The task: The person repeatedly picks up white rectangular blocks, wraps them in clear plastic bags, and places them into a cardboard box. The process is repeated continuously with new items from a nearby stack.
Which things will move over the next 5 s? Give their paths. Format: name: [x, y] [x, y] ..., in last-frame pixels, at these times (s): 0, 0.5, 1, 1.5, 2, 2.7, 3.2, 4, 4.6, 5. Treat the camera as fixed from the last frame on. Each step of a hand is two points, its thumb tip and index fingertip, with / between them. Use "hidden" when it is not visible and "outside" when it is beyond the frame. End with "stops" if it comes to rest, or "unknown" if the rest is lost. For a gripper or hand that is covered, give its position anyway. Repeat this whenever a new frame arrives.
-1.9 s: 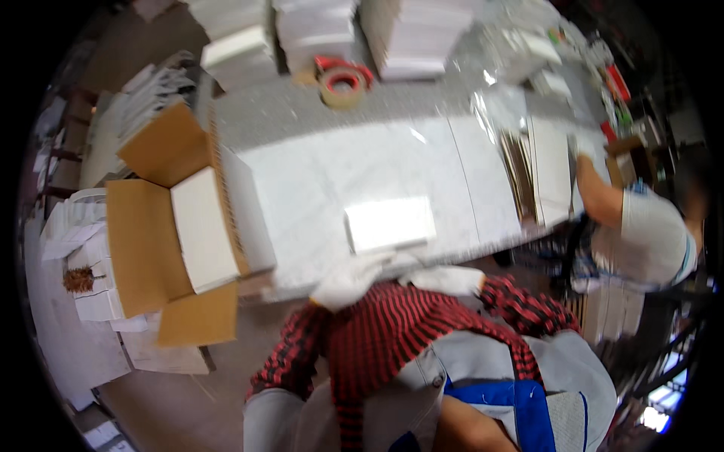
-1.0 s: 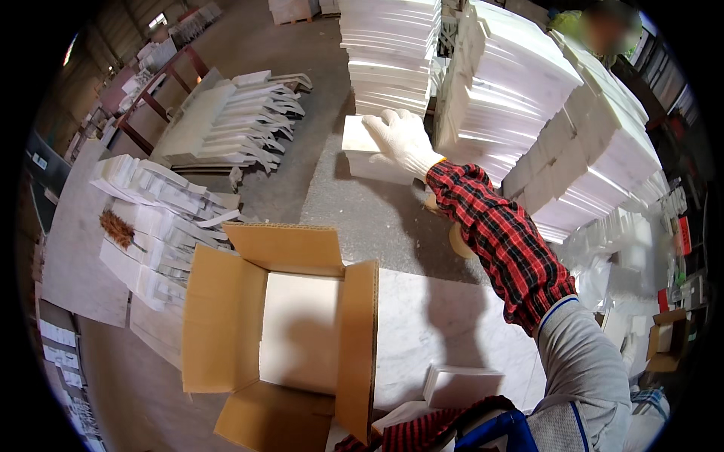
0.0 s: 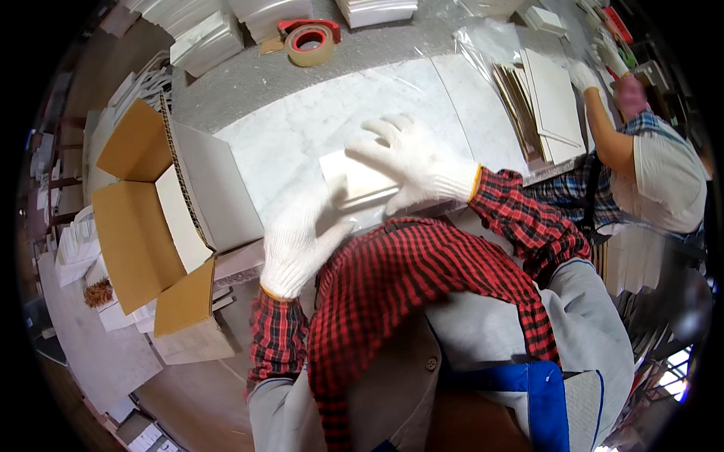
stack of white marble tiles: [371, 201] [375, 179] [381, 178] [381, 178] [381, 178] [381, 178] [381, 178] [381, 178] [364, 203] [380, 196]
plain white marble tile: [364, 173] [371, 170] [379, 172] [379, 172] [379, 172] [379, 172] [379, 172] [379, 172] hidden hidden
grey-veined white marble tile: [200, 37] [200, 37] [200, 37] [200, 37] [200, 37] [200, 37] [200, 37] [191, 37] [367, 183] [378, 178]
clear plastic wrap: [373, 217] [373, 217] [383, 216] [388, 237] [371, 130] [359, 149] hidden hidden [361, 130] [361, 130]
left hand: [346, 230]/[338, 182] [351, 184]/[307, 141] [284, 179]/[285, 162] [366, 215]/[375, 188] [340, 140]/[344, 142] [309, 135]/[295, 116] [343, 162]/[365, 160] [342, 158]/[365, 159] [310, 142]/[359, 151] [363, 205]/[354, 129]
right hand: [390, 197]/[355, 145] [394, 166]/[392, 108] [429, 187]/[438, 180] [442, 225]/[419, 239] [400, 110]/[410, 100] [397, 149]/[384, 130] [249, 64]/[233, 42] [204, 56]/[194, 24] [389, 197]/[356, 178] [399, 192]/[371, 146]

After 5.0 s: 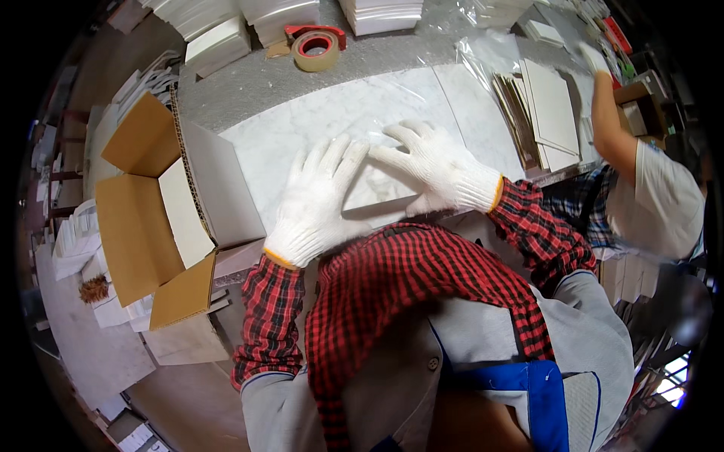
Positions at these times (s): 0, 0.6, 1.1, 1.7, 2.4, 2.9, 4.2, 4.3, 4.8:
stack of white marble tiles: [380, 198] [377, 183] [377, 183] [377, 183] [377, 183] [377, 183] [376, 176] [377, 177] [372, 183]
clear plastic wrap: [368, 128] [344, 133] [368, 113] [351, 126] [352, 123] [383, 211] [379, 194] [380, 194] [374, 192]
left hand: [363, 207]/[358, 132] [308, 152]/[267, 136] [339, 141]/[312, 104] [328, 114]/[312, 93] [312, 122]/[298, 101] [341, 232]/[347, 222] [357, 189]/[355, 145] [349, 194]/[355, 144] [360, 188]/[304, 137]
right hand: [398, 195]/[373, 150] [373, 135]/[373, 111] [418, 86]/[411, 82] [373, 110]/[362, 104] [385, 127]/[376, 105] [428, 206]/[421, 201] [405, 186]/[377, 146] [403, 187]/[377, 147] [398, 205]/[381, 142]

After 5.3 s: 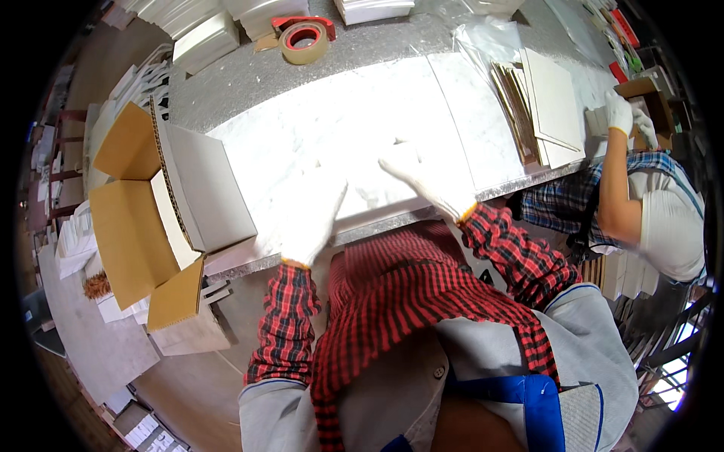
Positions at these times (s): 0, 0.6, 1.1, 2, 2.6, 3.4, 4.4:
stack of white marble tiles: [364, 181] [362, 172] [355, 178] [85, 256] [142, 192] [153, 201] [152, 182]
clear plastic wrap: [364, 185] [361, 175] [354, 182] [88, 260] [142, 196] [152, 202] [152, 182]
left hand: [343, 189]/[335, 169] [368, 208]/[307, 162] [363, 210]/[316, 149] [115, 272]/[30, 235] [154, 222]/[121, 152] [161, 216]/[132, 170] [351, 257]/[344, 216]
right hand: [380, 160]/[397, 137] [391, 191]/[402, 121] [391, 205]/[346, 143] [141, 212]/[52, 209] [183, 180]/[134, 157] [193, 198]/[151, 170] [441, 16]/outside

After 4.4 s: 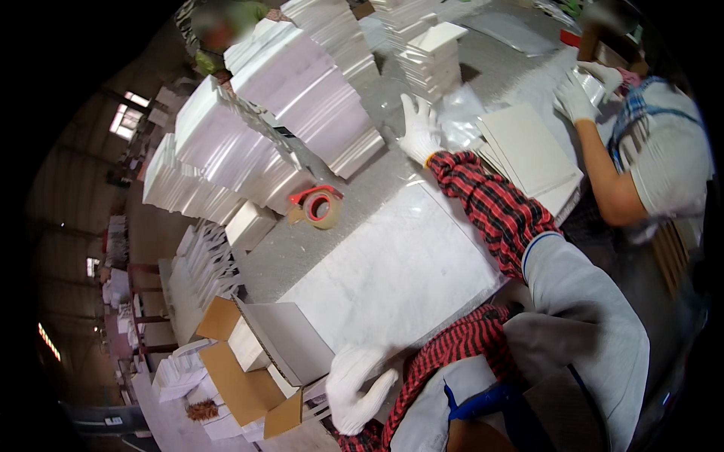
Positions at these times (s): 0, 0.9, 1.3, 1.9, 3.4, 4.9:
clear plastic wrap: [450, 116] [391, 201] [427, 265] [426, 311] [396, 288] [397, 298]
left hand: [395, 374]/[380, 352] [440, 271]/[410, 218] [438, 367]/[443, 351] [424, 341]/[382, 317] [373, 307]/[359, 299] [410, 299]/[395, 277]
right hand: [401, 134]/[403, 96] [384, 154]/[365, 158] [381, 202]/[382, 204] [408, 288]/[403, 291] [391, 252]/[387, 227] [426, 354]/[413, 339]

